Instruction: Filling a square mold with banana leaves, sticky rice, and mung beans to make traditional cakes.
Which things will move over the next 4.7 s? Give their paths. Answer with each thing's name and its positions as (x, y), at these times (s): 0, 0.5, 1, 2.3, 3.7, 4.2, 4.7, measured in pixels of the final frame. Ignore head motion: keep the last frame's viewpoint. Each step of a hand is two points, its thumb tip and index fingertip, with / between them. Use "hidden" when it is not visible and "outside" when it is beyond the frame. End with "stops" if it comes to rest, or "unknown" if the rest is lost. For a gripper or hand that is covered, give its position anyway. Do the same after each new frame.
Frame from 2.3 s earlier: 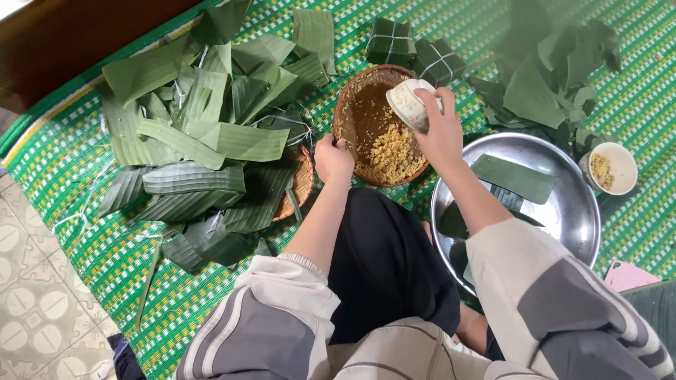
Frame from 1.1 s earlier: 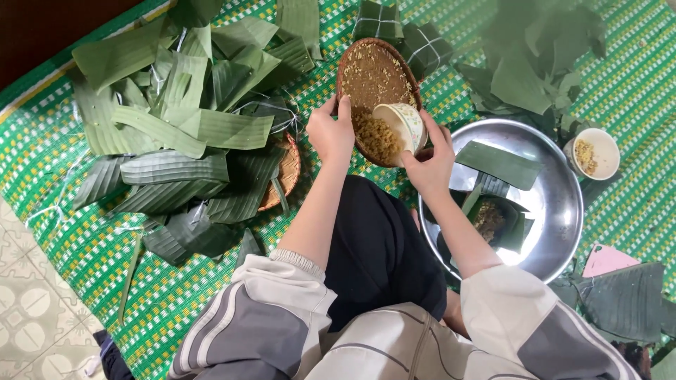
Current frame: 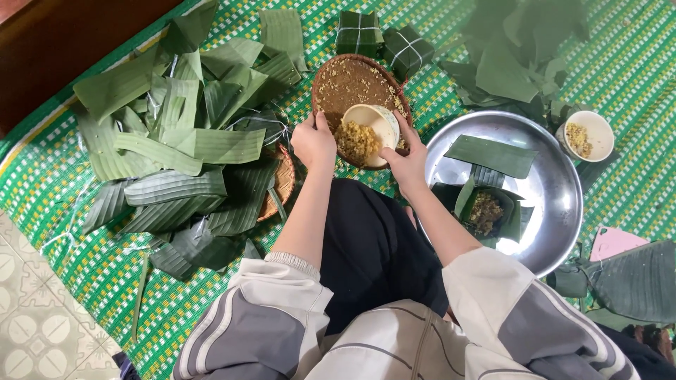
white patterned bowl: (371, 133) (356, 122) (359, 106) (529, 210) (540, 219) (448, 146) (387, 122)
left hand: (319, 115)/(311, 114) (304, 113)/(326, 126) (302, 113)/(317, 131) (337, 115)/(315, 109) unknown
right hand: (382, 153)/(395, 110) (363, 140)/(382, 104) (363, 120)/(388, 111) (514, 224)/(562, 216) (518, 233)/(561, 226) (447, 161)/(487, 146) (471, 191)/(477, 175)

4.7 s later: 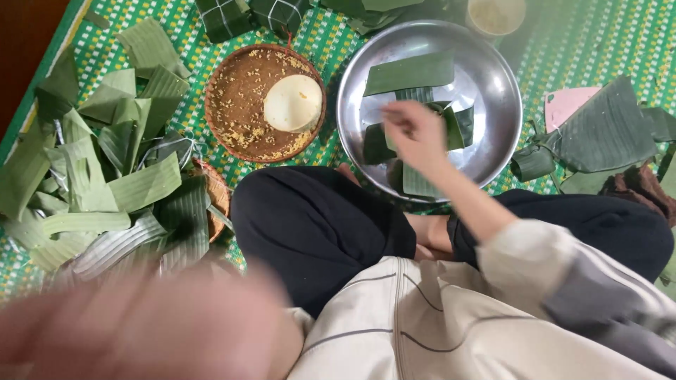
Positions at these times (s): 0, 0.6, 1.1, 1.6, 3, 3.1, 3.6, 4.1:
banana leaf wrapper in square mold: (419, 132) (421, 126) (424, 126) (429, 124) (421, 126) (420, 127) (416, 130) (431, 122)
left hand: (32, 317)/outside (402, 142)/(387, 141) (405, 152)/(396, 143) (406, 147)/(404, 131) (390, 137)/(392, 120) (370, 132)/(368, 107) (396, 181)/(414, 144) (419, 135)/(412, 130)
right hand: (386, 126)/(383, 109) (447, 150)/(432, 117) (422, 142)/(436, 105) (428, 131)/(430, 135) (432, 137)/(443, 102) (436, 137)/(447, 100) (452, 128)/(456, 119) (476, 118)/(486, 97)

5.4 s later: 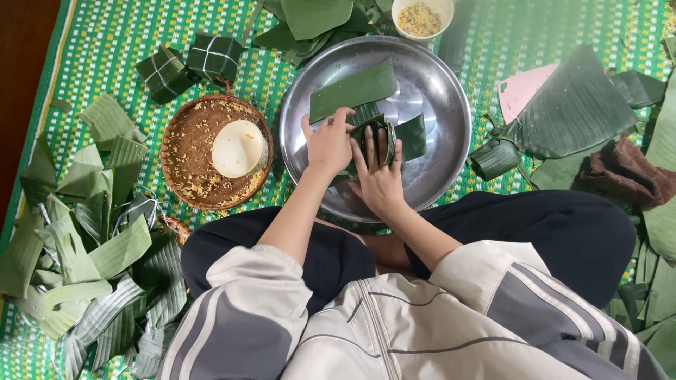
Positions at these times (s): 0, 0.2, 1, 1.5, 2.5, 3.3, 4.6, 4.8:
left hand: (346, 138)/(350, 117) (332, 144)/(334, 117) (399, 173)/(377, 141) (402, 177)/(382, 142) (367, 170)/(356, 142) (374, 188)/(365, 191) (364, 186)/(350, 164) (367, 186)/(352, 163)
right hand: (355, 185)/(353, 139) (350, 181)/(350, 140) (364, 181)/(359, 151) (371, 177)/(365, 150) (380, 171)/(372, 142) (381, 150)/(375, 141) (368, 151)/(358, 139) (364, 154)/(358, 136)

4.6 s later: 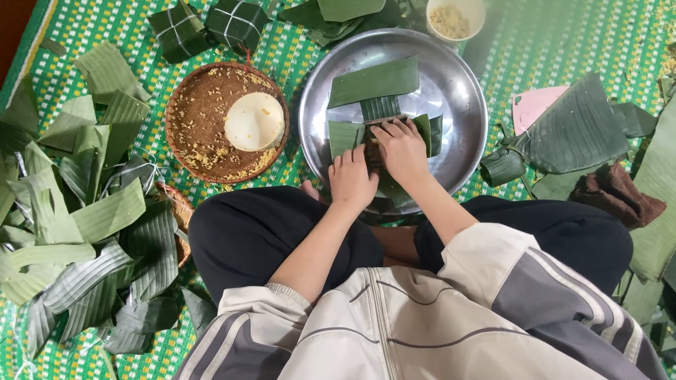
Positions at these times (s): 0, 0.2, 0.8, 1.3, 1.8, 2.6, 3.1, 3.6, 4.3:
left hand: (373, 173)/(362, 149) (376, 174)/(363, 149) (375, 174)/(367, 150) (347, 136)/(327, 126) (389, 148)/(369, 120) (413, 189)/(390, 136) (407, 170)/(388, 121) (349, 138)/(343, 134) (358, 131)/(355, 135)
right hand: (380, 139)/(373, 126) (375, 142)/(373, 122) (370, 159)/(374, 129) (387, 144)/(386, 121) (401, 144)/(388, 125) (473, 129)/(468, 111) (425, 139)/(429, 125) (387, 162)/(409, 120) (363, 173)/(382, 123)

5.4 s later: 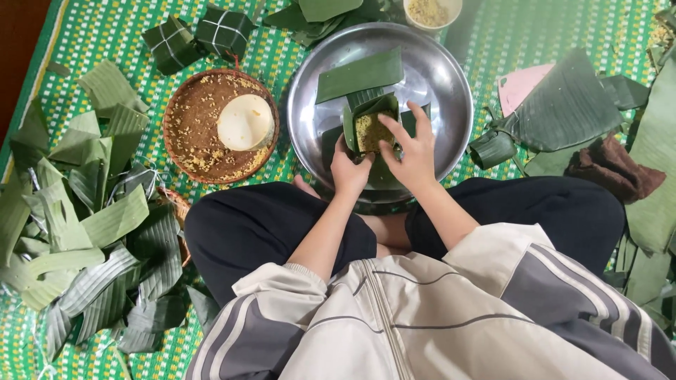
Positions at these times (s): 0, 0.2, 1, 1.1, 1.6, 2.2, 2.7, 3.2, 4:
banana leaf wrapper in square mold: (373, 131) (375, 130) (375, 131) (374, 130) (368, 134) (366, 127) (365, 121) (379, 124) (410, 141)
small banana leaf piece: hidden hidden hidden hidden hidden hidden (481, 117) (526, 89) (411, 136)
left hand: (372, 149)/(342, 129) (359, 143)/(347, 138) (348, 142)/(346, 145) (348, 143)/(345, 144) (345, 142)/(335, 139) (341, 147)/(333, 143) (341, 143)/(328, 142) (332, 131)/(325, 127) (391, 142)/(392, 132)
right hand: (382, 140)/(381, 116) (412, 134)/(403, 113) (414, 140)/(411, 117) (411, 142)/(409, 119) (417, 136)/(425, 119) (453, 164)/(468, 141) (487, 112)/(490, 101) (556, 92)/(569, 89) (432, 130)/(420, 122)

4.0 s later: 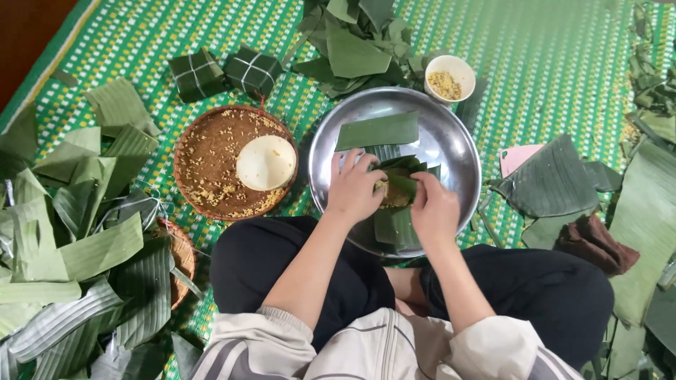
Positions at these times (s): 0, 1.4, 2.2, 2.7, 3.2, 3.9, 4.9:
small banana leaf piece: (401, 187) (397, 181) (392, 177) (393, 175) (395, 179) (394, 180) hidden
left hand: (381, 190)/(382, 181) (381, 190)/(386, 177) (392, 194)/(398, 177) (386, 197)/(387, 178) (385, 188)/(385, 173) (388, 192)/(396, 186) (386, 195)/(394, 186)
right hand: (420, 185)/(411, 176) (390, 199)/(384, 193) (393, 206)/(391, 190) (384, 219)/(385, 190) (410, 217)/(391, 193) (411, 211)/(389, 201) (399, 201)/(397, 182)

